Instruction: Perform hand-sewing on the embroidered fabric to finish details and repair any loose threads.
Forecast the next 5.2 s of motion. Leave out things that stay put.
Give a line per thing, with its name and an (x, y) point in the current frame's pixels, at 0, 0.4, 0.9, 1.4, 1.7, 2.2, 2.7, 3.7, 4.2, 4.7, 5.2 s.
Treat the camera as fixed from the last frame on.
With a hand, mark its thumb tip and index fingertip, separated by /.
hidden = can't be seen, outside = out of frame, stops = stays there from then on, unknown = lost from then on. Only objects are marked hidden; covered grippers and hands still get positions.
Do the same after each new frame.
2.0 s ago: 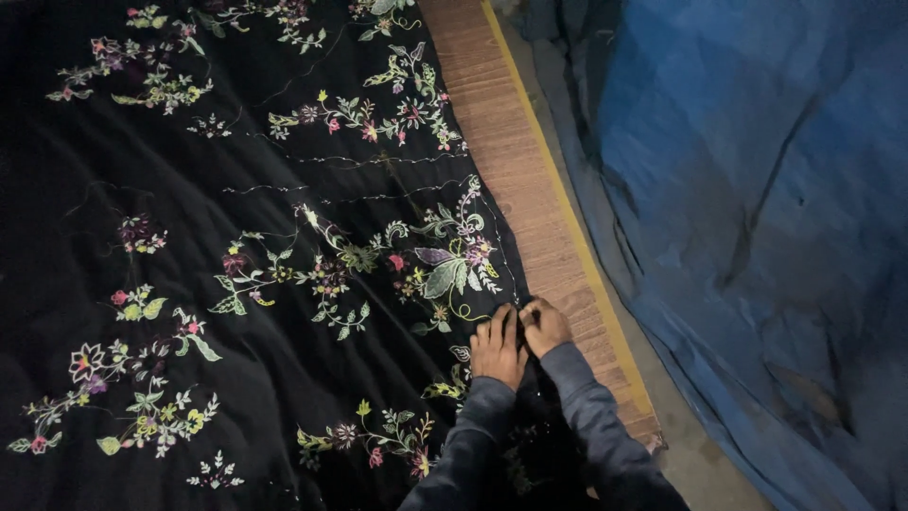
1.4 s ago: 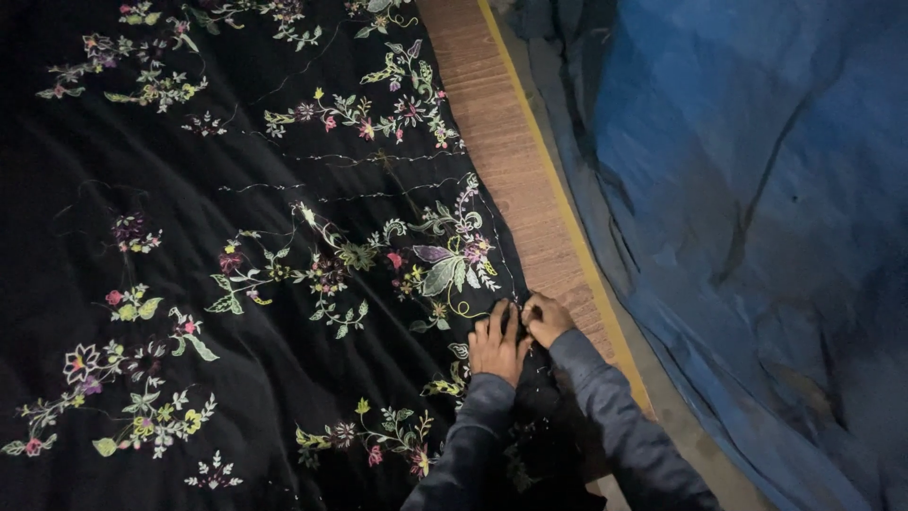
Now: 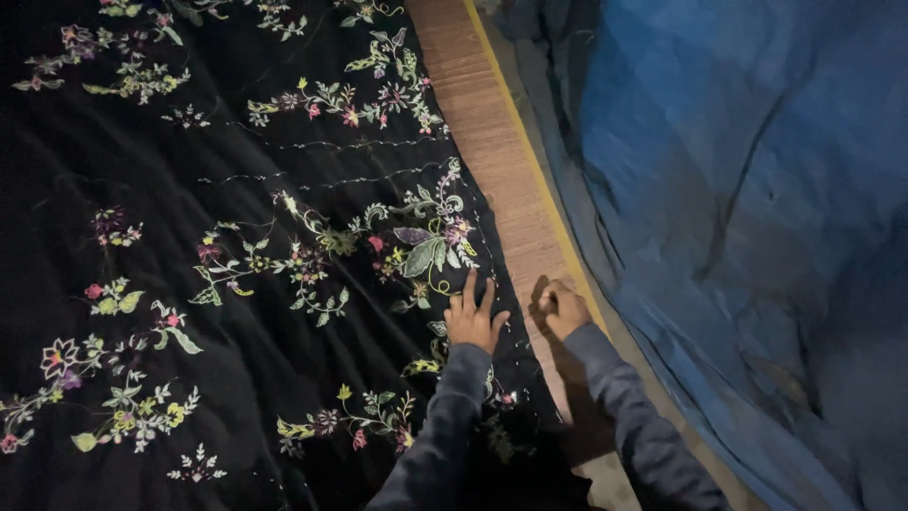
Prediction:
black floral embroidered fabric: (260, 261) (262, 272) (271, 268) (266, 282) (265, 286) (268, 286) (272, 293) (277, 304) (278, 303) (268, 302) (264, 302)
left hand: (511, 309)/(489, 281) (486, 334)/(484, 312) (470, 287)/(476, 263) (483, 355)/(484, 333) (483, 368)/(486, 343) (484, 375)/(487, 352) (489, 375)/(491, 357) (493, 381)/(499, 363) (489, 387)/(498, 376) (489, 418)/(498, 401) (521, 455)/(518, 447)
right hand: (546, 304)/(548, 298) (508, 345)/(502, 312) (495, 297)/(490, 274) (491, 361)/(488, 333) (493, 367)/(492, 343) (505, 340)/(515, 319) (522, 338)/(525, 332) (570, 365)/(568, 368) (525, 428)/(528, 422) (576, 405)/(568, 408) (520, 464)/(528, 449)

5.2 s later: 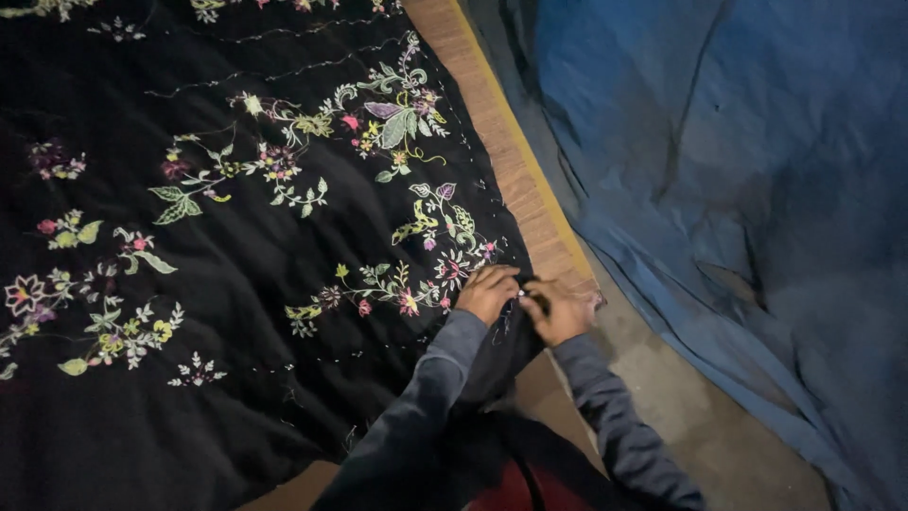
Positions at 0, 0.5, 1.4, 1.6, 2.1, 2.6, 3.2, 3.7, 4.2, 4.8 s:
black floral embroidered fabric: (230, 166) (234, 174) (226, 186) (223, 186) (215, 187) (215, 186) (214, 184) (211, 182) (217, 196) (214, 196)
left hand: (521, 291)/(517, 289) (520, 334)/(516, 335) (460, 343)/(463, 340) (448, 339)/(450, 334) (444, 354)/(439, 343) (437, 359)/(435, 348) (435, 350)/(433, 333) (426, 362)/(426, 369) (404, 370)/(401, 362) (313, 389)/(311, 388)
right hand: (522, 300)/(527, 286) (530, 294)/(529, 288) (499, 342)/(503, 334) (495, 345)/(498, 338) (457, 333)/(465, 327) (465, 350)/(473, 339) (465, 374)/(470, 369) (456, 385)/(464, 381) (412, 364)/(410, 355) (380, 364)/(374, 359)

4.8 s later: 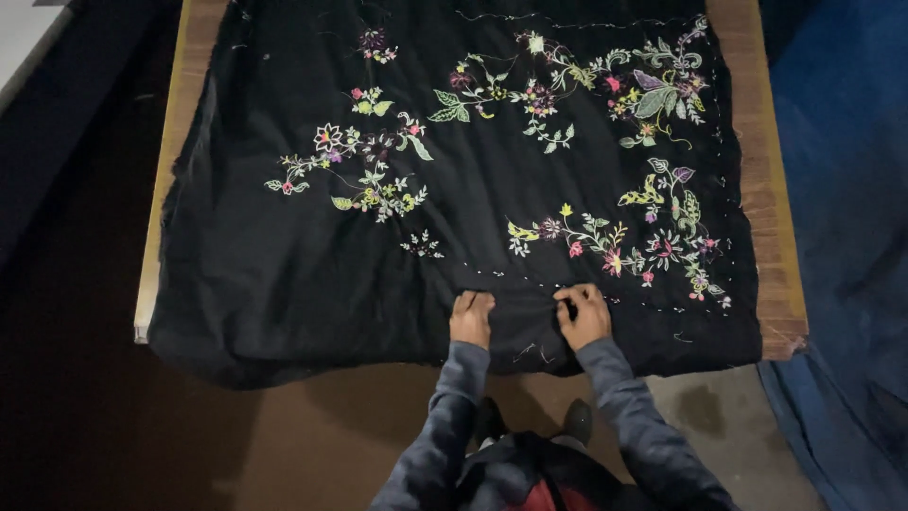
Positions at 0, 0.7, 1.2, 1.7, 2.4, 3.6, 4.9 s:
black floral embroidered fabric: (494, 105) (490, 98) (485, 98) (480, 94) (487, 93) (512, 85) (508, 76)
left hand: (495, 300)/(491, 299) (479, 302)/(476, 292) (483, 320)/(480, 317) (491, 315)/(479, 311) (469, 292)/(481, 285) (604, 252)/(595, 252) (633, 286)/(645, 222)
right hand: (562, 303)/(558, 296) (481, 327)/(487, 331) (473, 287)/(477, 277) (475, 292)/(477, 288) (523, 360)/(517, 351) (640, 271)/(646, 254) (684, 291)/(669, 297)

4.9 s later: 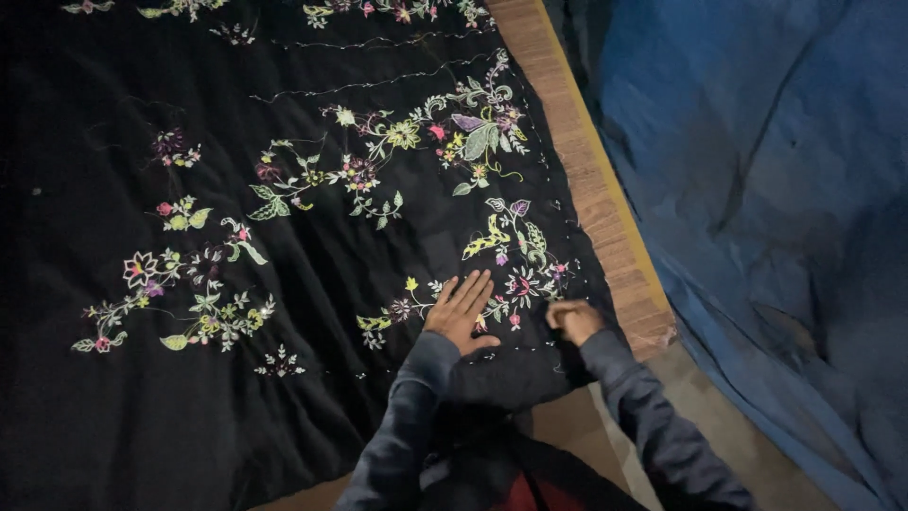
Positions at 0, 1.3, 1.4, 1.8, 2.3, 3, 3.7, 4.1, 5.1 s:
left hand: (501, 346)/(494, 282) (423, 306)/(444, 282) (424, 307)/(444, 281) (423, 314)/(443, 280) (420, 314)/(441, 280) (424, 312)/(442, 285) (466, 321)/(469, 320) (477, 333)/(486, 336) (490, 341)/(485, 308)
right hand: (560, 318)/(549, 326) (451, 327)/(451, 334) (451, 328)/(453, 339) (494, 325)/(495, 338) (517, 309)/(501, 302) (486, 318)/(486, 324) (497, 313)/(499, 314) (478, 313)/(481, 318) (514, 306)/(508, 313)

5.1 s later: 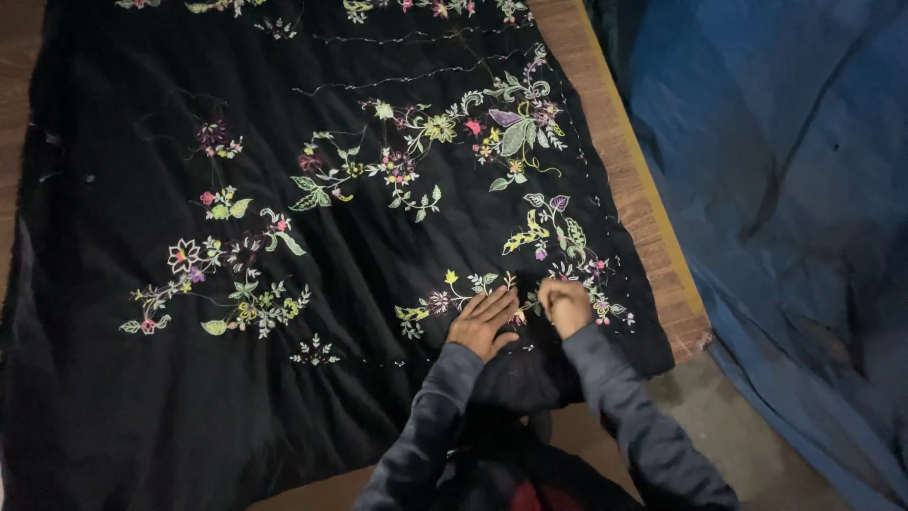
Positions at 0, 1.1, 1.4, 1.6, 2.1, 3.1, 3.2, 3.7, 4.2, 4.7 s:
left hand: (524, 336)/(520, 303) (482, 297)/(494, 273) (481, 295)/(482, 268) (481, 294)/(490, 273) (480, 289)/(488, 272) (401, 254)/(388, 245) (434, 268)/(433, 257) (448, 292)/(457, 286) (444, 294)/(461, 288) (492, 306)/(487, 304)
right hand: (547, 302)/(541, 309) (511, 293)/(511, 291) (509, 294)/(507, 294) (521, 309)/(518, 310) (532, 287)/(529, 298) (512, 296)/(512, 290) (494, 304)/(492, 294) (481, 308)/(481, 299) (480, 320)/(481, 315) (503, 300)/(504, 299)

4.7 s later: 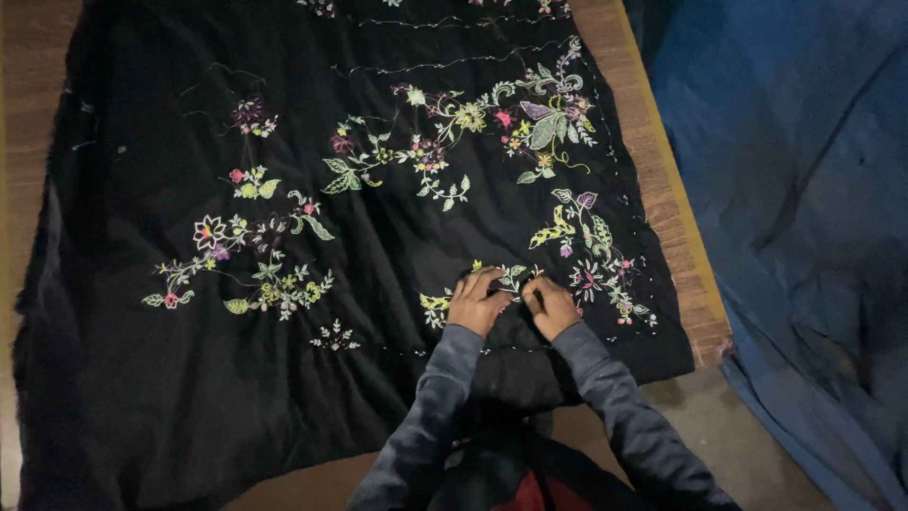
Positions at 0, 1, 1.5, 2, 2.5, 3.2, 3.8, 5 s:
left hand: (514, 299)/(509, 297) (506, 306)/(501, 299) (502, 281)/(502, 288) (490, 275)/(493, 278) (485, 273)/(485, 274) (504, 320)/(482, 264) (484, 297)/(484, 295) (465, 287)/(477, 272)
right hand: (523, 295)/(524, 294) (515, 308)/(518, 290) (519, 305)/(521, 287) (492, 296)/(493, 287) (499, 282)/(497, 281) (518, 301)/(518, 302) (503, 298)/(503, 295) (482, 302)/(477, 301)

